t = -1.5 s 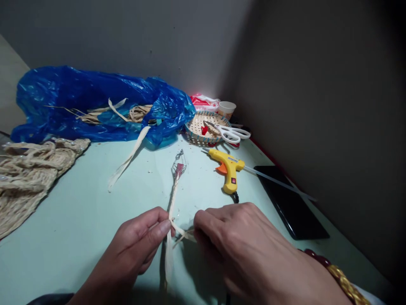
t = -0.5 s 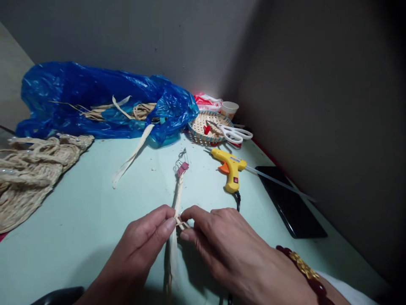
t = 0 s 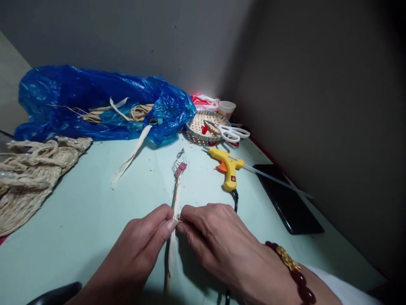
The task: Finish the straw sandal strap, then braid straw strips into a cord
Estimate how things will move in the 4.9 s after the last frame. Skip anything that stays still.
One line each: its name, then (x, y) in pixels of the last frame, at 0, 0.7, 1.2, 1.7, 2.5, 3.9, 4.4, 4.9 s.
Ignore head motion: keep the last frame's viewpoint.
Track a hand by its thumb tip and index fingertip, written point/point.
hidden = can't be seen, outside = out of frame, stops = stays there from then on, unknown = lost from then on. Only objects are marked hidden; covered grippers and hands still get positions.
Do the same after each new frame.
left hand: (179, 218)/(175, 239) (178, 220)/(170, 243) (174, 224)/(167, 246) (181, 225)/(167, 250) (173, 221)/(168, 246) (164, 228)/(163, 242) (166, 241)/(163, 267) unknown
right hand: (184, 225)/(193, 240) (185, 222)/(181, 236) (191, 234)/(191, 246) (183, 253)/(176, 257) (170, 242)/(174, 248) (179, 229)/(179, 243) (178, 228)/(173, 246) (173, 229)/(171, 243)

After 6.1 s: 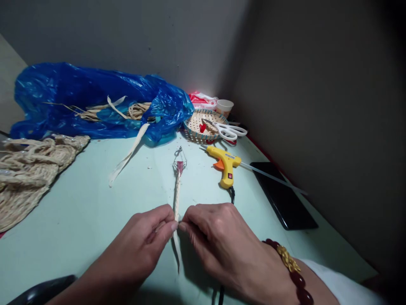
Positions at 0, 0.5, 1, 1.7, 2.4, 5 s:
left hand: (179, 220)/(167, 242) (180, 218)/(167, 241) (179, 226)/(166, 244) stops

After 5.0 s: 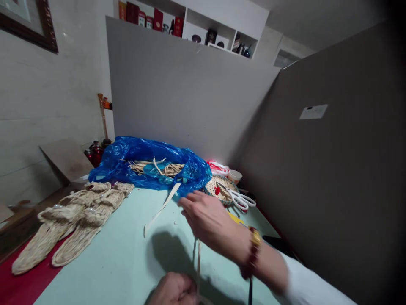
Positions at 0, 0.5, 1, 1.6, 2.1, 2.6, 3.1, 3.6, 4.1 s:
braided straw cord: hidden hidden (198, 270) (201, 260) (202, 259) (204, 258) (202, 261) (201, 252) (200, 270)
wide pale straw strip: (164, 208) (159, 180) (215, 231) outside (199, 296) outside outside outside (320, 216)
right hand: (188, 213)/(185, 219) (156, 186)/(155, 190) (214, 229)/(213, 230) outside outside (210, 304)/outside outside (224, 293)/(225, 302) (309, 224)/(313, 211)

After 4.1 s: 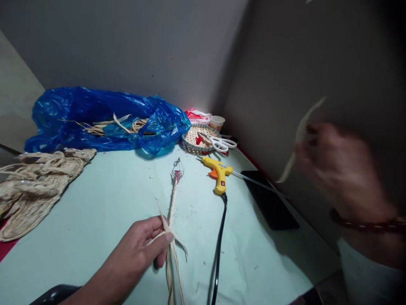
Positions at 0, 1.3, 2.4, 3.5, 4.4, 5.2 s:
wide pale straw strip: (299, 140) (245, 163) stops
left hand: (177, 230)/(167, 250) (177, 225)/(170, 247) (174, 227)/(168, 226) (174, 235)/(168, 229) (168, 221)/(168, 233) (173, 222)/(168, 249)
right hand: (286, 150)/(293, 136) (184, 232)/(180, 241) (176, 236)/(176, 246) (170, 227)/(167, 239) (173, 226)/(165, 233) (175, 221)/(180, 242)

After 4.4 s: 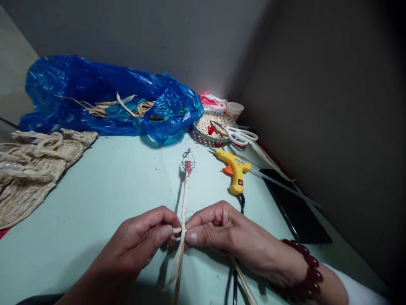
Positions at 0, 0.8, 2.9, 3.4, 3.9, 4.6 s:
left hand: (178, 224)/(177, 238) (183, 227)/(177, 257) unknown
right hand: (186, 238)/(176, 244) (187, 228)/(193, 254) (183, 235)/(185, 248) (183, 232)/(188, 235) (187, 232)/(192, 240) (198, 239)/(189, 247)

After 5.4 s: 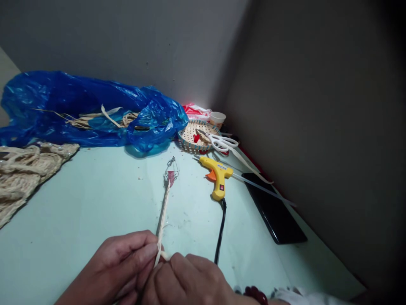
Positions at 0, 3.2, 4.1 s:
left hand: (167, 242)/(156, 270) (149, 240)/(149, 240) (168, 262)/(168, 266)
right hand: (143, 272)/outside (152, 260)/(146, 264) (161, 271)/(152, 278)

